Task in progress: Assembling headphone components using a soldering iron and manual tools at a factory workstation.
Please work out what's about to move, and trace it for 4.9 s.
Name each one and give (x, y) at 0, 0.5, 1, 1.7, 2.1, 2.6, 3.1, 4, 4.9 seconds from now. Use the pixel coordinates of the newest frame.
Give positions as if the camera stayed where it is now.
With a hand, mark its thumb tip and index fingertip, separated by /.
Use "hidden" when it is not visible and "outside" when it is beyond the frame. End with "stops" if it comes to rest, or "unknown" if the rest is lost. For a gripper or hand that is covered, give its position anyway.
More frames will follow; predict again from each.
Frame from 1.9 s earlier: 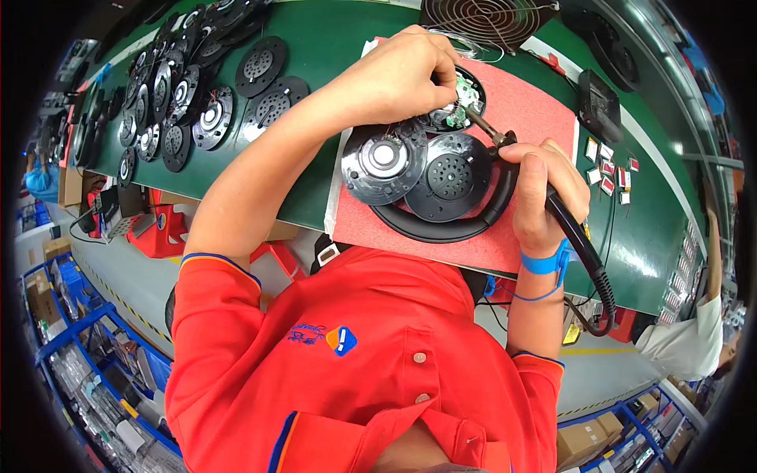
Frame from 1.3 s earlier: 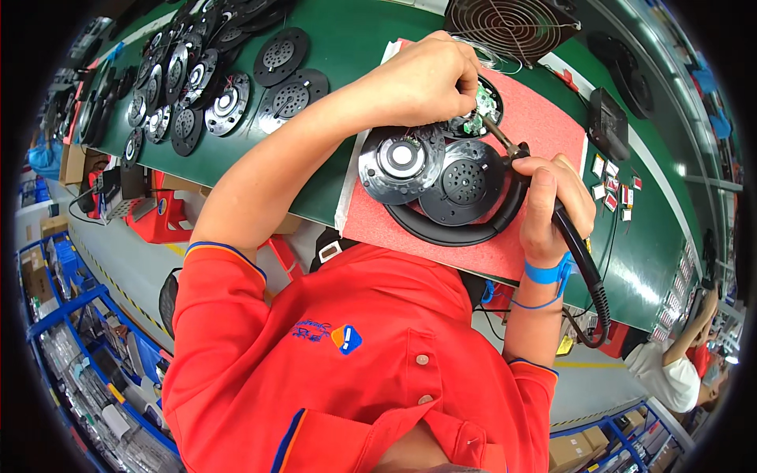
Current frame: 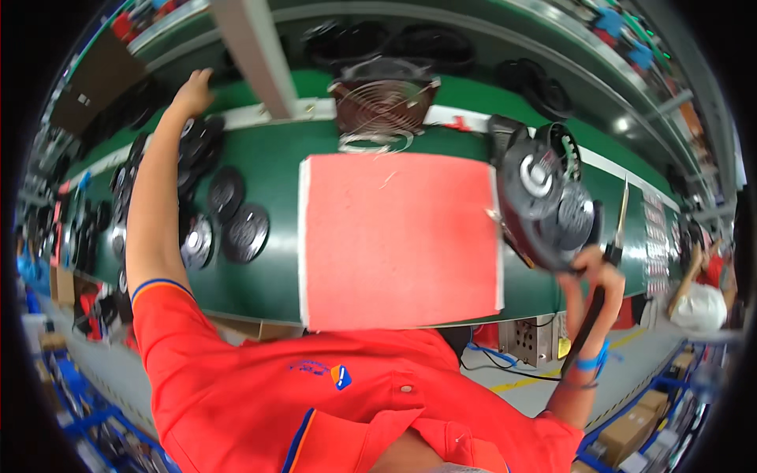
soldering iron: (606, 270) (614, 145) (590, 233) (469, 232) (471, 232) (472, 222) (473, 223) (477, 214) (457, 218)
black headphones: (549, 203) (601, 124) (610, 135) (610, 135) hidden hidden hidden hidden hidden
black headphones: hidden (150, 101) (191, 78) (392, 266) (400, 274) (397, 268) (400, 267) (397, 274) (397, 274)
round black speaker plate: hidden hidden hidden hidden hidden hidden (167, 222) (367, 279) (362, 273)
left hand: (208, 96)/(211, 69) (243, 86)/(250, 78) (169, 66)/(166, 46) (359, 222)/(354, 203) (406, 222)/(404, 214) (212, 249)/(217, 232) (182, 228)/(181, 220) (416, 235)/(416, 228) (403, 212)/(403, 208)
right hand: (563, 274)/(587, 280) (613, 137)/(619, 128) (574, 234)/(584, 224) (441, 244)/(450, 239) (442, 254)/(450, 239) (448, 242)/(455, 234) (453, 235)/(454, 231) (438, 224)/(449, 213) (422, 228)/(431, 215)

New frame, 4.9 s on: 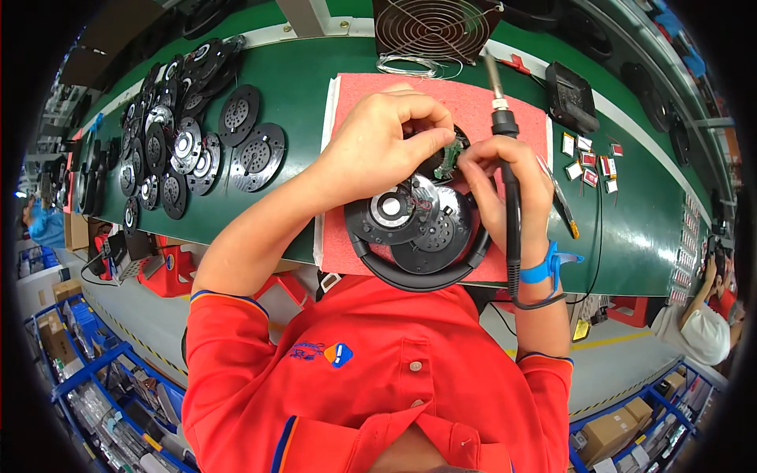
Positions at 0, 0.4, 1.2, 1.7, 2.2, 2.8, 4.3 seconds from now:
soldering iron: (509, 160) (557, 171) (530, 217) stops
left hand: (447, 142)/(446, 137) (435, 144)/(437, 142) (431, 143)/(431, 139) stops
right hand: (466, 164)/(479, 150) (526, 188)/(539, 153) (519, 189)/(505, 197) (514, 187)/(502, 195) (510, 186)/(497, 192) (513, 186)/(505, 198) (514, 189)/(502, 197)

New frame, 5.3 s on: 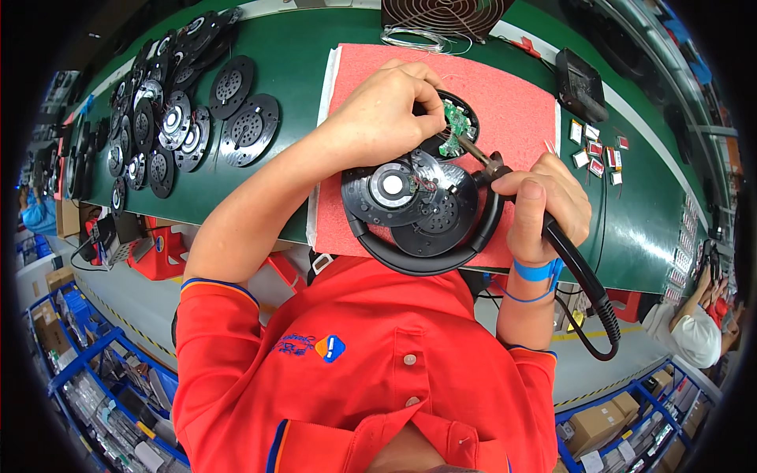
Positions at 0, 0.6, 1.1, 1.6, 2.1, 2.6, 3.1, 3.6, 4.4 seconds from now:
soldering iron: (536, 207) (539, 207) (534, 206) (540, 207) (546, 208) (549, 208) (552, 209) (550, 210) (536, 205)
right hand: (525, 175)/(509, 185) (531, 174)/(513, 184) (526, 172)/(508, 182) (534, 175)/(514, 182) (539, 173)/(520, 180) (546, 176)/(525, 180) (549, 176)/(527, 180) (546, 178)/(524, 181) (522, 173)/(507, 182)

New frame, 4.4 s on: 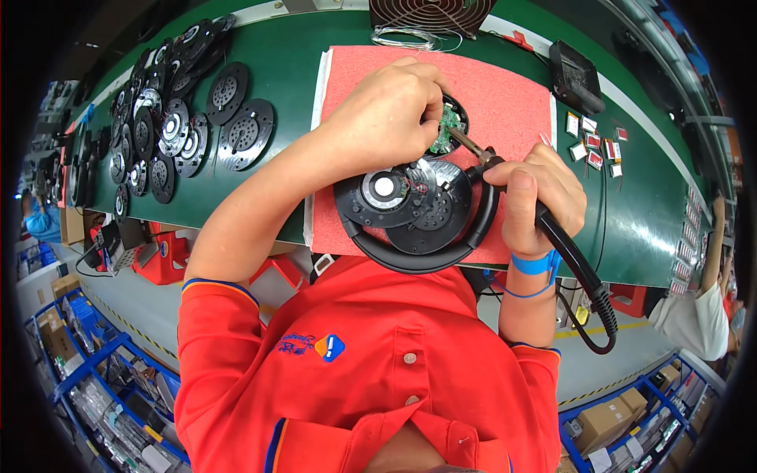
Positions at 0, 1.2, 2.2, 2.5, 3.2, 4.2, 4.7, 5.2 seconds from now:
soldering iron: (530, 199) (532, 201) (530, 201) (527, 202) (544, 197) (645, 139) (625, 104) (592, 170)
black headphones: (425, 188) (424, 187) (421, 187) (421, 188) (421, 183) (610, 79) (615, 43) (615, 43)
black headphones: hidden hidden hidden hidden hidden outside outside (354, 143)
round black speaker plate: (382, 187) (381, 187) (378, 185) (378, 186) (377, 182) (611, 56) hidden hidden
left hand: (428, 117)/(427, 119) (431, 121)/(426, 116) (423, 115)/(417, 109) (422, 117)/(413, 114) (420, 112)/(413, 110) outside outside (299, 121)/(302, 92)
right hand: (514, 166)/(500, 177) (518, 168)/(504, 179) (511, 164)/(500, 175) (507, 165)/(494, 175) (529, 182)/(522, 162) (623, 129)/(637, 114) (608, 100)/(615, 86) (569, 167)/(576, 159)

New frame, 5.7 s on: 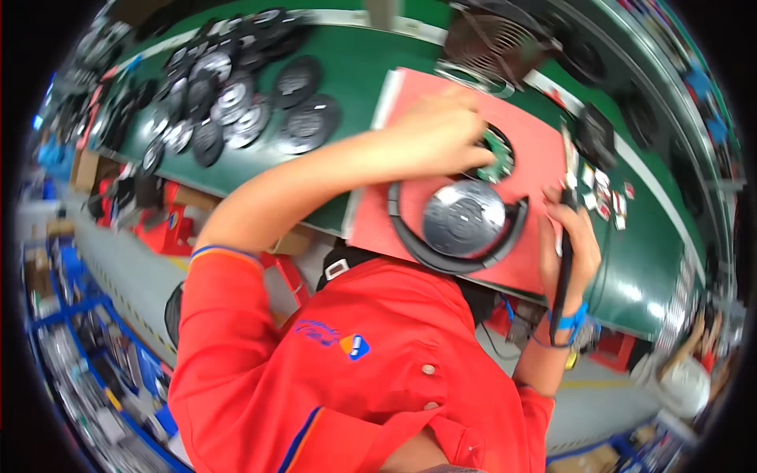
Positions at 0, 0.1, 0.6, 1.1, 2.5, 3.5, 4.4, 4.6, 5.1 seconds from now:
soldering iron: (568, 225) (567, 225) (549, 186) (538, 176) (549, 178) (552, 165) (575, 183) (586, 200) (568, 232)
round black speaker plate: (297, 80) (297, 80) (297, 80) (306, 74) (394, 181) (411, 177) (399, 178) stops
left hand: (483, 158)/(471, 140) (485, 151)/(473, 141) (268, 117)/(288, 94) (315, 122)/(317, 117) (482, 157)/(482, 157) (505, 147)/(501, 151) (489, 145)/(490, 142) (484, 148)/(480, 143) (483, 153)/(479, 150)
right hand: (550, 216)/(552, 204) (548, 219)/(550, 206) (524, 193)/(529, 174) (519, 188)/(519, 163) (514, 186)/(529, 161) (513, 164)/(531, 144) (553, 178)/(559, 161) (569, 203)/(576, 175) (571, 213)/(547, 211)

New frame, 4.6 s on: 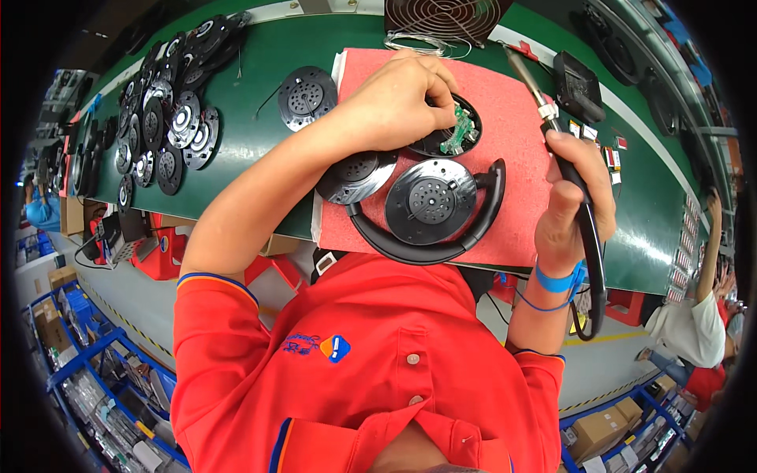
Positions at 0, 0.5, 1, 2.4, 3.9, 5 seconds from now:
soldering iron: (568, 166) (552, 204) (536, 198) (535, 200) (575, 207) (551, 211)
right hand: (547, 173)/(553, 136) (552, 184)/(526, 181) (528, 168)/(512, 173) (525, 167)/(508, 174) (588, 179)/(553, 180) (551, 184)/(527, 187)

